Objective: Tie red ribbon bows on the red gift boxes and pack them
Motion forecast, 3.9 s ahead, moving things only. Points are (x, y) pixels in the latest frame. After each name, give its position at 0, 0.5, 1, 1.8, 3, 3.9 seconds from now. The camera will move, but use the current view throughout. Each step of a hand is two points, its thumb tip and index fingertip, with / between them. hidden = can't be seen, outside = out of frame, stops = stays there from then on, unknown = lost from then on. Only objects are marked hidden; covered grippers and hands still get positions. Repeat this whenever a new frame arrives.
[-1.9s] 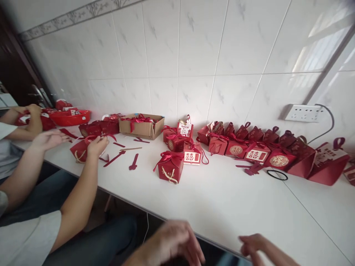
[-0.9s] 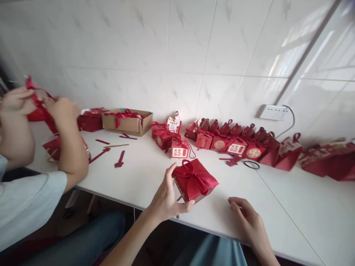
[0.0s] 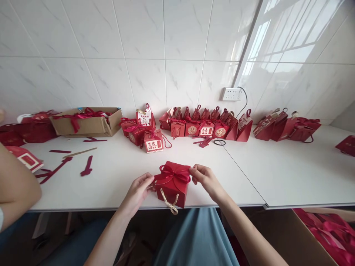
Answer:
red gift box with gold rope handle: (172, 185) (179, 181) (183, 185) (181, 183) (178, 178) (182, 174)
red satin ribbon: (174, 174) (178, 171) (179, 169) (179, 169) (178, 165) (186, 171)
red gift box with white label: (154, 142) (154, 142) (154, 142) (154, 142) (153, 139) (219, 154)
left hand: (154, 177)/(151, 183) (103, 170)/(103, 173) (178, 171)/(177, 169) (177, 169)/(178, 172) (153, 142)/(147, 134) (158, 153)/(156, 142)
right hand: (192, 165)/(197, 176) (242, 153)/(246, 163) (181, 168)/(179, 171) (185, 169)/(184, 171) (179, 203)/(183, 163) (228, 159)/(231, 155)

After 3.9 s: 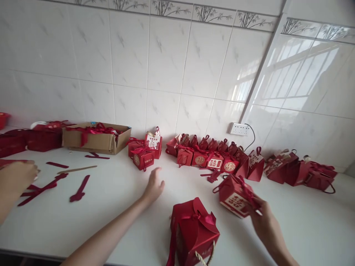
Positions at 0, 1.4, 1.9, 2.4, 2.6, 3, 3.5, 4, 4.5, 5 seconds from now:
red gift box with gold rope handle: (194, 233) (194, 233) (194, 233) (194, 233) (194, 233) (194, 233) (194, 234) (197, 236) (201, 238) (193, 226)
red satin ribbon: (196, 217) (196, 217) (196, 217) (196, 217) (196, 217) (196, 217) (193, 213) (198, 217) (203, 211) (202, 203)
red gift box with white label: (236, 197) (341, 185) (341, 185) (341, 185) (341, 185) hidden hidden hidden hidden hidden
red gift box with round gold emblem: (144, 157) (208, 189) (308, 213) (332, 196) (338, 202) stops
left hand: (163, 182)/(163, 169) (199, 196)/(198, 179) (195, 188)/(194, 187) (193, 183)/(192, 185) (196, 181)/(193, 183) (195, 199)/(191, 202) (185, 211)/(187, 214) (192, 215)/(191, 221) (197, 213)/(194, 212) (181, 187)/(181, 188)
right hand: (246, 204)/(248, 199) (209, 206)/(219, 172) (305, 222)/(337, 216) (309, 195)/(334, 194) (262, 196)/(258, 193) (215, 214)/(209, 216) (200, 210)/(199, 218) (206, 223)/(206, 228) (221, 202)/(223, 211) (239, 196)/(244, 210)

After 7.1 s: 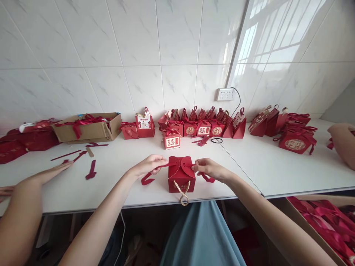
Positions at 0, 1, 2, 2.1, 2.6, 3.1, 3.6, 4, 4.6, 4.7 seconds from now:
red satin ribbon: (181, 165) (186, 159) (170, 159) (172, 159) (172, 149) (183, 125) (183, 117) (190, 113) (189, 123) (189, 123)
left hand: (170, 162)/(164, 167) (170, 163)/(161, 170) (129, 132)/(128, 136) (133, 131)/(132, 136) (151, 129)/(160, 125) (167, 131)/(165, 125) (170, 126)/(169, 119) (186, 122)/(187, 118) (195, 117)/(194, 121) (192, 115)/(191, 117)
right hand: (190, 168)/(198, 172) (214, 147)/(225, 155) (206, 154)/(208, 159) (212, 147)/(210, 149) (211, 134)/(209, 129) (191, 128)/(190, 118) (191, 121)/(191, 119) (199, 117)/(199, 118) (196, 113)/(196, 122) (197, 114)/(196, 118)

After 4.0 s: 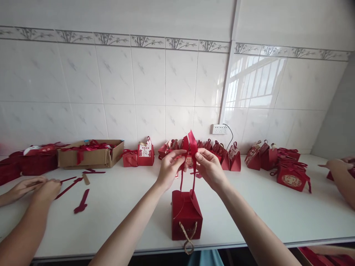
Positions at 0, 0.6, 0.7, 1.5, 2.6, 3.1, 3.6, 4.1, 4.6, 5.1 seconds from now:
red gift box with gold rope handle: (186, 215) (186, 215) (186, 215) (186, 215) (186, 215) (186, 215) (186, 215) (179, 216) (178, 216) (176, 214)
red satin ribbon: (189, 149) (188, 157) (188, 157) (189, 171) (188, 188) (188, 201) (187, 201) (179, 207) (179, 210) (176, 205)
left hand: (186, 156)/(187, 152) (193, 153)/(193, 156) (191, 151)/(190, 152) (194, 166)/(196, 166) (158, 179)/(157, 180) (147, 196)/(145, 195) (176, 196)/(175, 207) (165, 205)/(155, 217) (163, 210)/(154, 221) (165, 204)/(161, 211)
right hand: (196, 153)/(197, 154) (194, 149)/(194, 156) (195, 150)/(194, 153) (191, 170)/(190, 167) (231, 182)/(236, 186) (245, 208)/(251, 204) (201, 195)/(199, 206) (191, 206)/(194, 212) (194, 212)/(202, 218) (183, 199)/(181, 201)

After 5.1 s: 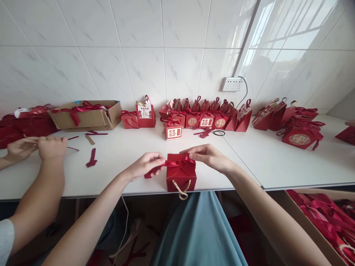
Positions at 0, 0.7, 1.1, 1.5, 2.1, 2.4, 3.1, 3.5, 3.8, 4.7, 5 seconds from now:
left hand: (167, 160)/(164, 166) (168, 155)/(172, 157) (185, 151)/(186, 154) (183, 150)/(177, 147) (180, 160)/(181, 161) (183, 161)/(182, 163) (179, 153)/(180, 162) (169, 158)/(167, 164) (171, 166)/(172, 168) (170, 167)/(166, 174) (170, 167)/(166, 175)
right hand: (187, 156)/(184, 158) (181, 157)/(185, 151) (183, 158)/(181, 154) (180, 159)/(180, 161) (183, 156)/(186, 153) (185, 156)/(187, 155) (184, 160)/(184, 162) (200, 161)/(192, 164) (201, 165)/(192, 166) (193, 164)/(199, 172) (199, 160)/(203, 169)

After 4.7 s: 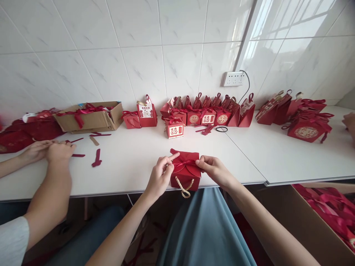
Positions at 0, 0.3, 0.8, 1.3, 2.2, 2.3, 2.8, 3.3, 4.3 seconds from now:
red gift box with gold rope handle: (185, 171) (185, 172) (186, 172) (188, 171) (194, 173) (194, 173) (190, 167) stops
red satin ribbon: (184, 163) (185, 164) (186, 162) (190, 163) (195, 166) stops
left hand: (172, 164)/(169, 171) (172, 164)/(169, 172) (176, 168)/(183, 165) (177, 170)/(191, 162) (184, 176)/(195, 162) (184, 178)/(193, 164) (158, 139)/(160, 142) (162, 145)/(165, 142) (161, 149)/(159, 147)
right hand: (195, 160)/(201, 168) (201, 157)/(205, 165) (173, 153)/(176, 155) (204, 173)/(206, 167) (194, 141)/(195, 146) (191, 146)/(193, 152) (182, 134)/(187, 132) (181, 132)/(182, 124) (188, 128)/(188, 122)

